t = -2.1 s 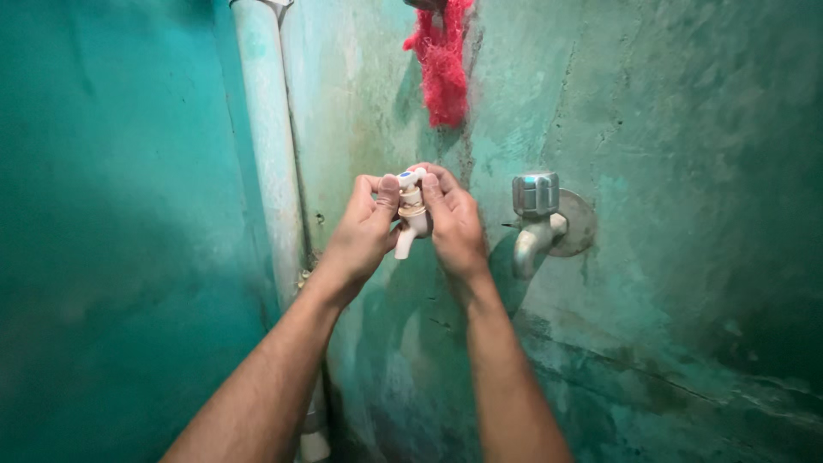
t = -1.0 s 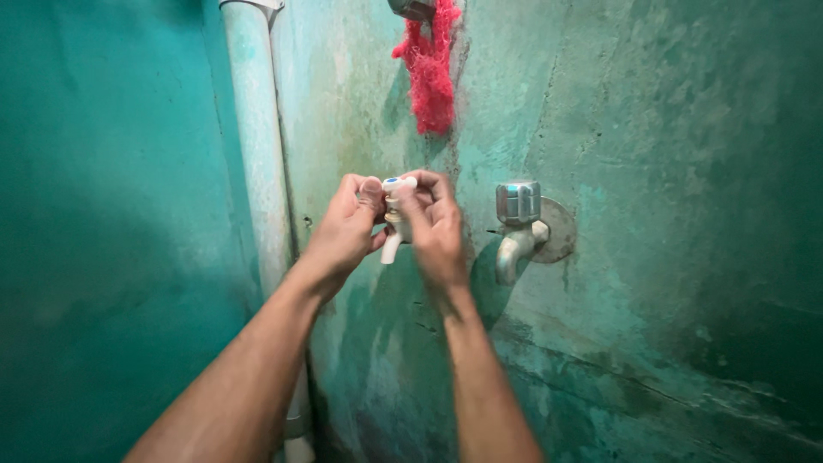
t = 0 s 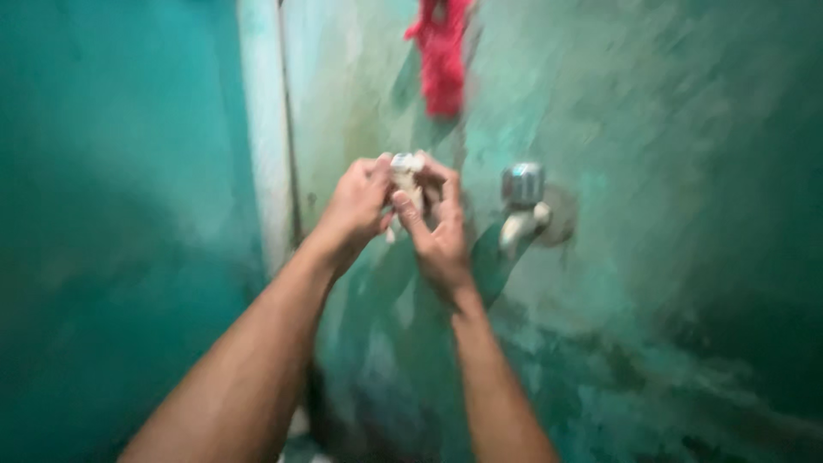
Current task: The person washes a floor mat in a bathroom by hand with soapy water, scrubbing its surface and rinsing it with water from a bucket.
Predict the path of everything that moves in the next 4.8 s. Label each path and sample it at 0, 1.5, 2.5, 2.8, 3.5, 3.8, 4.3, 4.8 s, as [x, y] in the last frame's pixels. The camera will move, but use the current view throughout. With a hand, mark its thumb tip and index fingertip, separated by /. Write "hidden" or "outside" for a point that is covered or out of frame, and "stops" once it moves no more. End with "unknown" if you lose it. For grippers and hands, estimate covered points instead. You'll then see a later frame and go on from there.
left hand: [387, 156]/[400, 177] outside outside outside outside outside outside outside
right hand: [398, 193]/[417, 153] outside outside outside outside outside [178, 450]/[164, 434] outside

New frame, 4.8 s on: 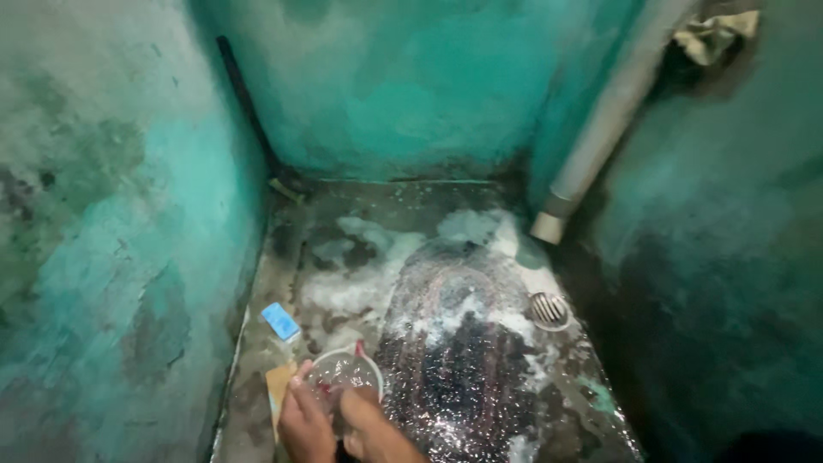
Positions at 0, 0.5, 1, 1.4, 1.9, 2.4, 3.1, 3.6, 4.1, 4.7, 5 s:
left hand: [295, 379]/[306, 365] [337, 365]/[329, 341] [455, 431]/[411, 369] [424, 367]/[413, 352] stops
right hand: [335, 382]/[323, 373] [405, 306]/[407, 323] [439, 386]/[428, 357] [434, 367]/[416, 341] [468, 271]/[474, 254] [444, 321]/[433, 302] [430, 328]/[417, 306] [444, 302]/[437, 279] [458, 245]/[459, 230] [415, 302]/[402, 286] [454, 265]/[462, 262]

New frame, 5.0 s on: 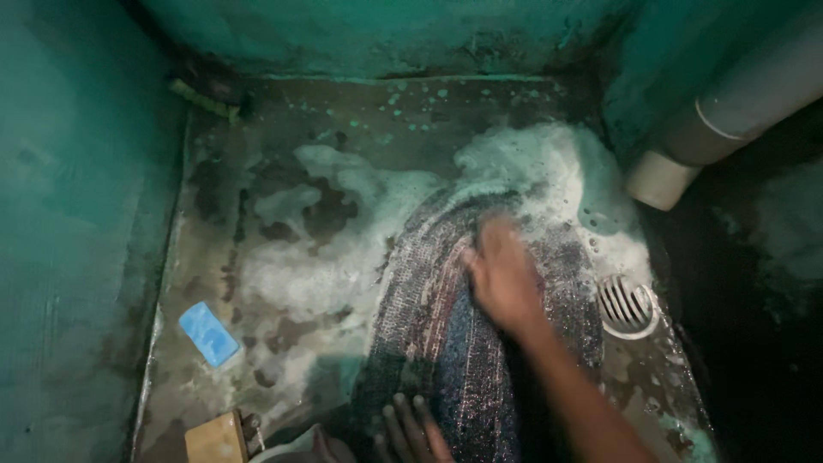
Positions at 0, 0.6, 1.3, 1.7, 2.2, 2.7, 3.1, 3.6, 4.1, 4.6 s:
left hand: [431, 426]/[416, 399] [454, 437]/[414, 402] outside/[423, 414] [468, 454]/[422, 406] outside/[418, 407] [478, 454]/[420, 411] outside/[420, 417] outside/[421, 413] [477, 457]/[422, 405] outside/[419, 411]
right hand: [476, 261]/[488, 249] [479, 328]/[499, 281] [452, 390]/[460, 337] [498, 341]/[498, 298] [488, 424]/[459, 381] [451, 442]/[438, 386] [502, 334]/[523, 298] [538, 332]/[529, 293] [485, 419]/[472, 369] [472, 435]/[452, 387]

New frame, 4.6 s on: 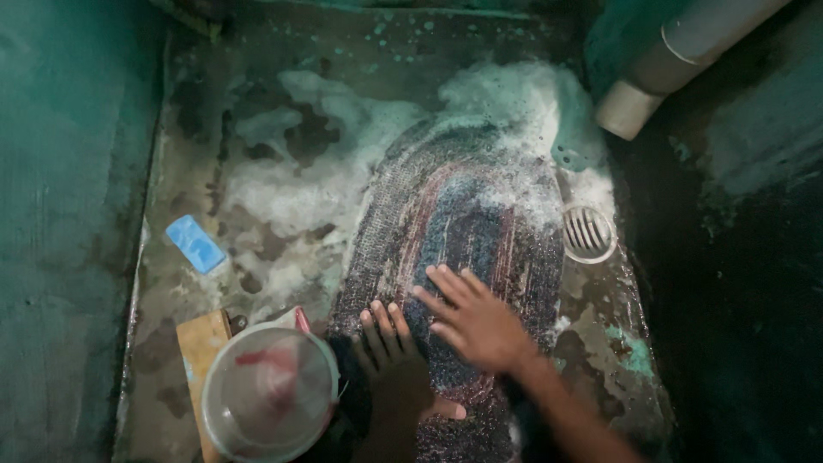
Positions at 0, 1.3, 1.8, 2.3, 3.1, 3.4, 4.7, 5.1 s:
left hand: [469, 406]/[389, 309] [473, 405]/[387, 307] [431, 355]/[394, 309] [473, 398]/[393, 308] [469, 401]/[393, 310] [471, 412]/[390, 311] stops
right hand: [435, 329]/[420, 290] [512, 292]/[525, 267] [441, 380]/[428, 347] [460, 315]/[445, 288] [432, 334]/[415, 307] [489, 251]/[483, 230] [401, 301]/[385, 276] [423, 266]/[409, 247]

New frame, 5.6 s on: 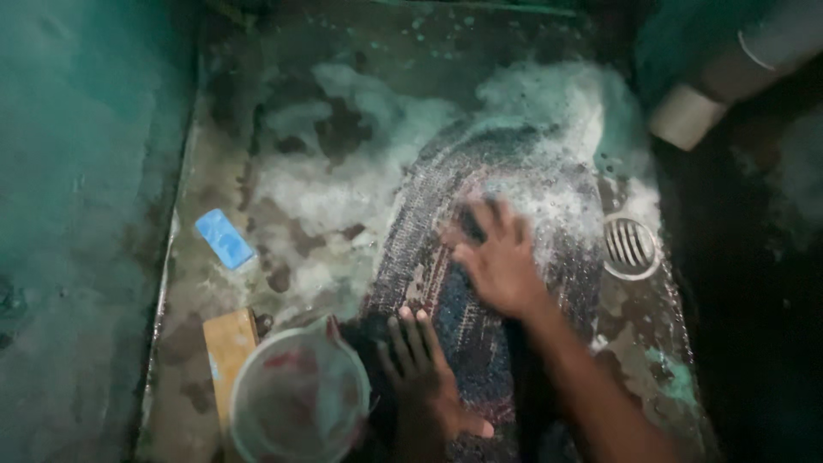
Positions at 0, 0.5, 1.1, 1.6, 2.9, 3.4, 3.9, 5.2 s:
left hand: [499, 429]/[416, 319] [503, 421]/[415, 311] [440, 347]/[415, 311] [433, 345]/[419, 311] [430, 341]/[415, 306] [480, 382]/[422, 312] [422, 348]/[412, 315] [489, 384]/[413, 311]
right hand: [457, 254]/[440, 232] [447, 233]/[430, 215] [406, 287]/[383, 273] [408, 275]/[385, 260] [463, 175]/[457, 160] [486, 217]/[480, 195] [486, 218]/[483, 196] [492, 248]/[488, 220]

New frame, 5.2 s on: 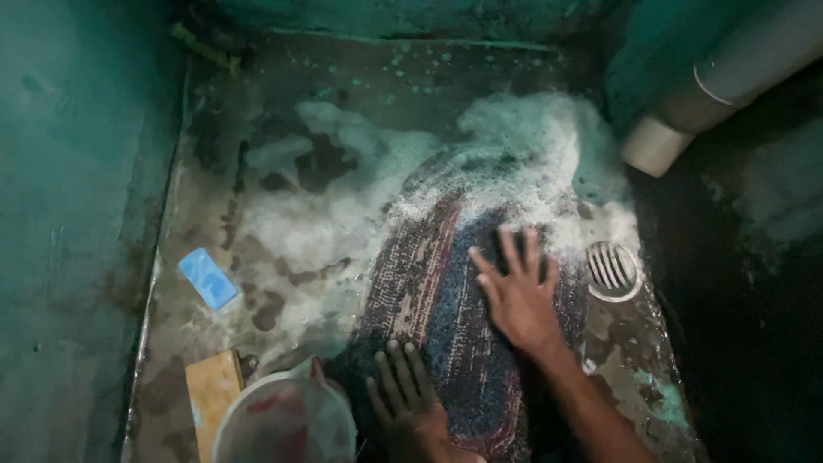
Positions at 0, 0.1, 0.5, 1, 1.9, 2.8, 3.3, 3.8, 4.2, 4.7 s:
left hand: [485, 420]/[407, 345] [473, 402]/[407, 345] [499, 449]/[410, 348] [495, 453]/[412, 346] [497, 401]/[413, 304] [483, 388]/[403, 288] [484, 387]/[404, 287] [481, 395]/[401, 293] stops
right hand: [484, 278]/[480, 250] [527, 250]/[527, 230] [480, 272]/[477, 240] [456, 317]/[443, 287] [475, 324]/[468, 289] [543, 290]/[540, 266] [545, 288]/[545, 263] [548, 311]/[543, 294] [526, 335]/[520, 302] [540, 355]/[537, 339]

